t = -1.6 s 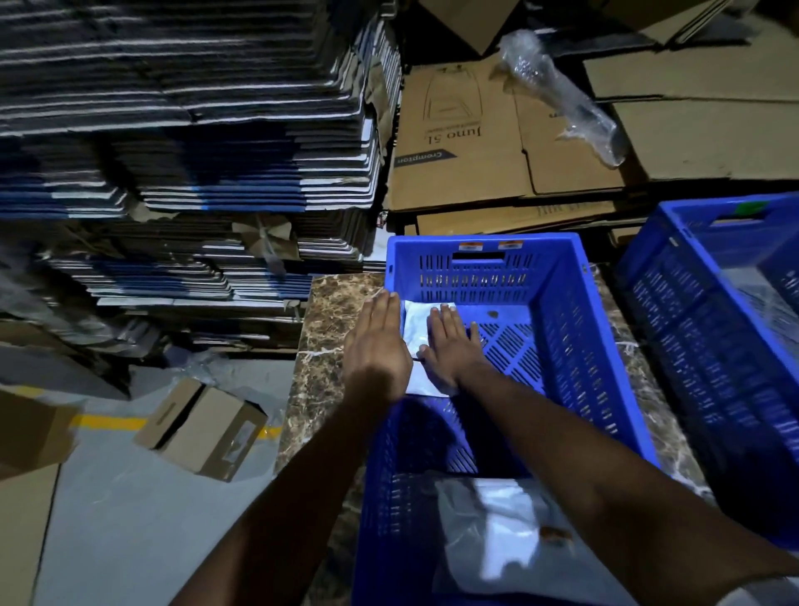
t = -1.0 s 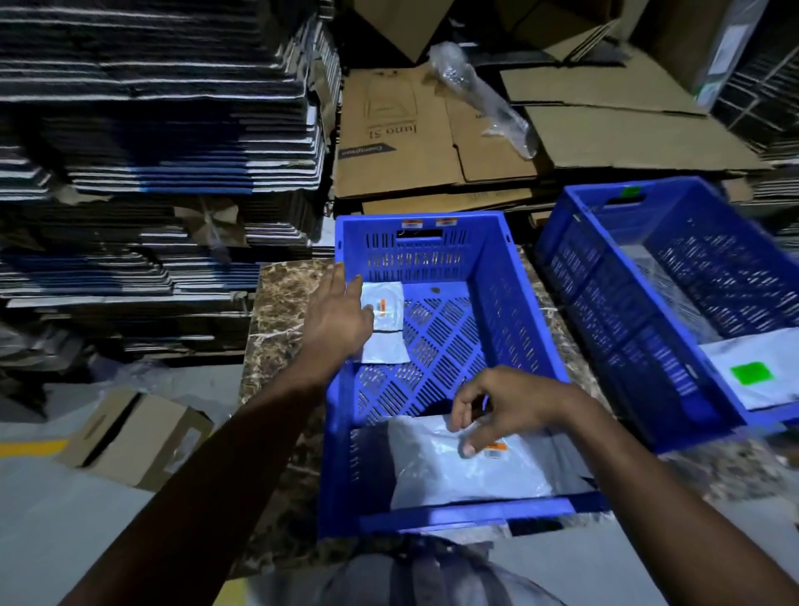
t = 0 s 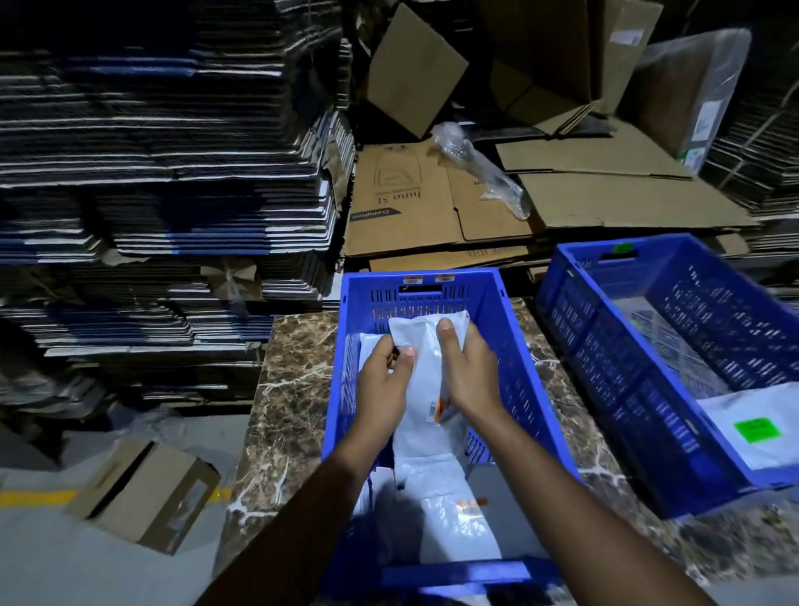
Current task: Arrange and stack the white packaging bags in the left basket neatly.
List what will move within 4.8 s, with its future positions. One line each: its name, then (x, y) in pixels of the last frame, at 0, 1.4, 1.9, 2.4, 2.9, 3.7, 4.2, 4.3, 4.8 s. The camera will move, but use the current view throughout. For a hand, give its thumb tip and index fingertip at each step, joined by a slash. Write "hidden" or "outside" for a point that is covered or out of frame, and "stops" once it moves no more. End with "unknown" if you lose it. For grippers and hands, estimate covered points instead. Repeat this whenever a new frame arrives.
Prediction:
white packaging bag with orange label: (428, 394) (421, 369) (431, 363) (426, 350) stops
left hand: (413, 345)/(411, 360) (407, 307)/(396, 306) (369, 330)/(349, 296) (371, 327)/(353, 298) (373, 332)/(353, 305) (370, 332)/(354, 304) (358, 325)/(350, 308) (359, 325)/(349, 313) (371, 369)/(353, 337)
right hand: (443, 321)/(442, 340) (425, 355)/(438, 369) (444, 355)/(451, 369) (411, 362)/(420, 339) (411, 365)/(421, 343) (415, 366)/(420, 341) (416, 359)/(417, 338) (419, 366)/(418, 359) (444, 496)/(451, 470)

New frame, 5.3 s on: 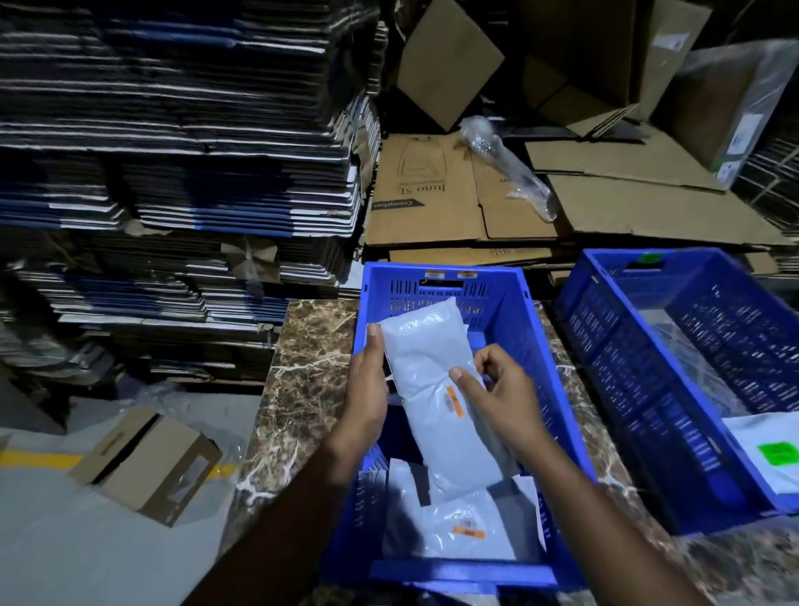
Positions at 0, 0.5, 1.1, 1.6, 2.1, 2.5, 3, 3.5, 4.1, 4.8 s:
white packaging bag with orange label: (443, 400) (433, 375) (443, 381) (464, 382) (399, 355) (395, 343) stops
left hand: (378, 325)/(410, 329) (395, 310)/(398, 327) (415, 315)/(411, 334) (370, 327)/(359, 298) (361, 333)/(361, 297) (373, 332)/(366, 297) (379, 336)/(374, 303) (377, 334)/(373, 298) (378, 334)/(369, 301) (383, 332)/(374, 299)
right hand: (455, 369)/(479, 377) (450, 363)/(453, 366) (457, 350)/(461, 374) (484, 349)/(490, 359) (418, 340)/(437, 326) (382, 356)/(387, 335) (378, 353)/(386, 329) (379, 351)/(383, 326) (376, 382)/(387, 350) (428, 401)/(428, 385)

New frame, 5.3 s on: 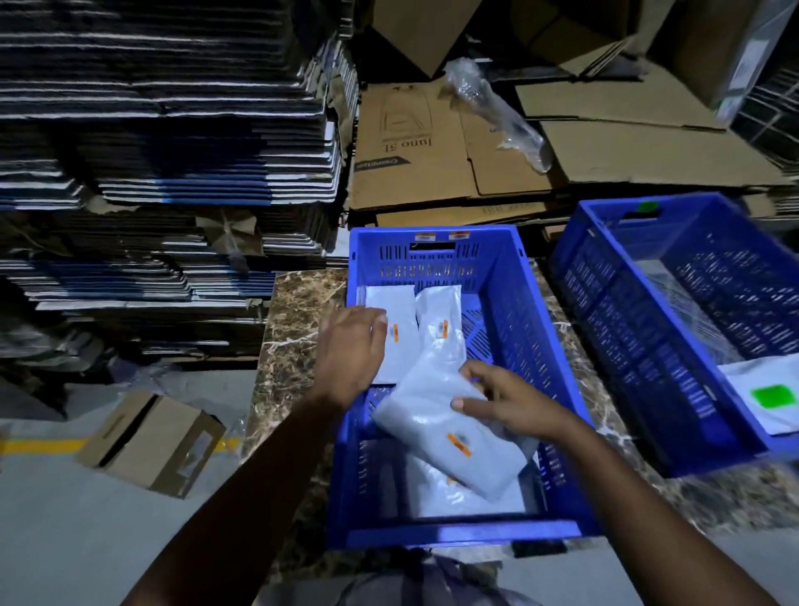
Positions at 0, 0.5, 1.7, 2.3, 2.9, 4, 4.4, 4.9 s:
white packaging bag with orange label: (452, 427) (429, 357) (392, 321) stops
white packaging bag with orange label: (459, 494) (459, 494) (459, 494) (459, 494) (459, 494) (459, 494) (463, 474) (450, 379)
left hand: (378, 314)/(383, 314) (402, 298)/(400, 304) (355, 298)/(348, 263) (355, 295)/(350, 266) (355, 293)/(351, 264) (358, 297)/(356, 259) (381, 315)/(366, 284) (412, 311)/(418, 314)
right hand: (447, 403)/(460, 395) (444, 337)/(451, 329) (369, 319)/(378, 291) (368, 318)/(376, 293) (379, 317)/(393, 291) (404, 319)/(405, 297) (454, 469)/(452, 443) (464, 357)/(476, 369)

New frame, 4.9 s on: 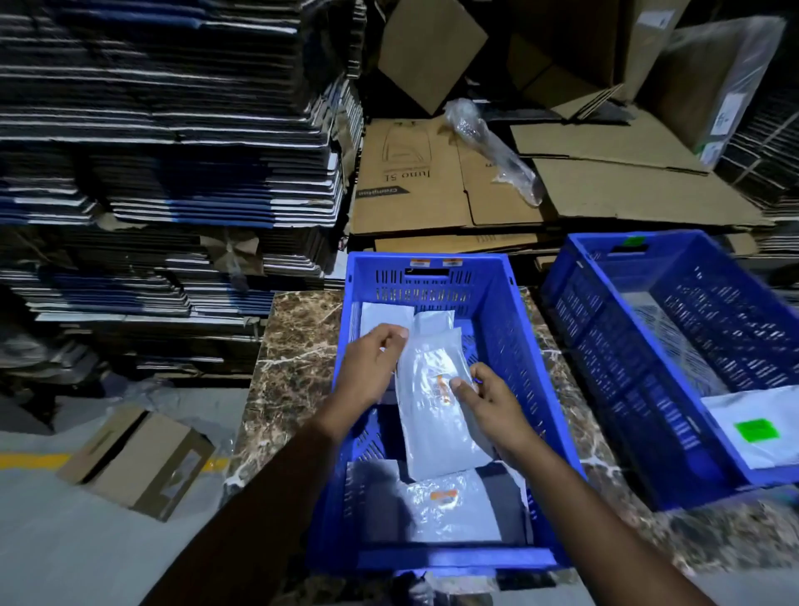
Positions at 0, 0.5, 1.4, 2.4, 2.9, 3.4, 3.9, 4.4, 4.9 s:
white packaging bag with orange label: (439, 402) (448, 352) (436, 340) stops
white packaging bag with orange label: (443, 506) (443, 506) (443, 506) (443, 506) (443, 506) (443, 506) (447, 499) (443, 452) (450, 447)
left hand: (403, 333)/(408, 337) (382, 311)/(369, 283) (372, 310)/(359, 286) (368, 306)/(360, 276) (362, 309)/(357, 280) (372, 312)/(363, 283) (385, 351)/(369, 319) (382, 329)/(399, 346) (368, 335)/(383, 339)
right hand: (452, 380)/(463, 392) (463, 353)/(462, 341) (417, 339)/(421, 316) (419, 352)/(429, 326) (419, 352)/(428, 326) (428, 383)/(423, 368) (442, 483)/(448, 467) (448, 424)/(464, 425) (440, 422)/(437, 434)

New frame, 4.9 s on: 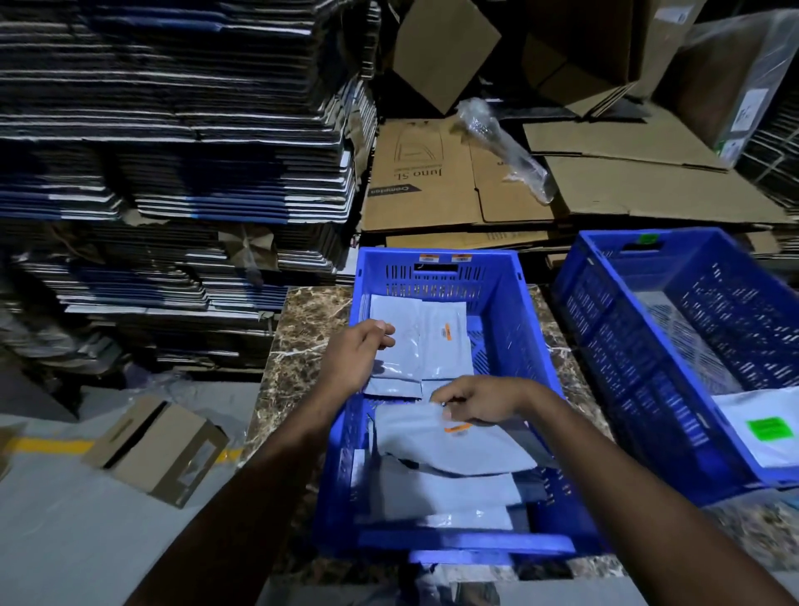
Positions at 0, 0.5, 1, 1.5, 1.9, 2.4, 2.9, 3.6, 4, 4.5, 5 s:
white packaging bag with orange label: (454, 437) (442, 379) (439, 365) (446, 345) stops
white packaging bag with orange label: (449, 491) (449, 491) (449, 491) (449, 491) (449, 491) (449, 491) (449, 491) (450, 491) (447, 379) (437, 358) (400, 341)
left hand: (375, 326)/(390, 330) (376, 306)/(388, 310) (398, 312)/(396, 299) (387, 307)/(374, 274) (386, 305)/(374, 275) (387, 308)/(375, 284) (385, 303)/(375, 277) (383, 336)/(373, 309) (378, 319)/(384, 319) (389, 314)/(378, 283) (382, 330)/(383, 308)
right hand: (445, 412)/(441, 423) (459, 350)/(466, 354) (457, 363)/(452, 338) (447, 331)/(449, 317) (426, 325)/(433, 304) (426, 334)/(433, 312) (428, 319)/(434, 293) (453, 467)/(454, 453) (458, 362)/(479, 370) (449, 353)/(456, 349) (438, 317)/(441, 312)

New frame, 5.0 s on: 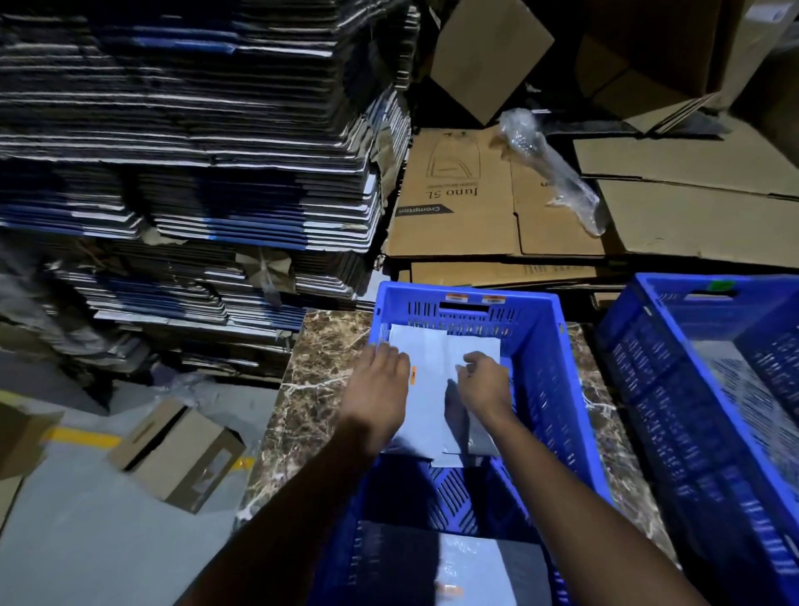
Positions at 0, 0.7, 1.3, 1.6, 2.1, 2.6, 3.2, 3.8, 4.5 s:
white packaging bag with orange label: (449, 570) (449, 570) (449, 570) (449, 570) (449, 570) (449, 570) (449, 570) (449, 570) (485, 430)
left hand: (398, 385)/(400, 357) (434, 369)/(433, 346) (431, 371)/(429, 352) (429, 408)/(424, 381) (427, 401)/(420, 374) (428, 365)/(427, 341) (430, 359)/(424, 346) (407, 373)/(390, 333) (405, 381)/(394, 349)
right hand: (463, 367)/(467, 359) (457, 387)/(457, 353) (455, 374)/(460, 344) (457, 406)/(463, 372) (457, 410)/(460, 376) (453, 378)/(458, 347) (455, 372)/(462, 344) (443, 532)/(449, 515) (511, 431)/(526, 447)

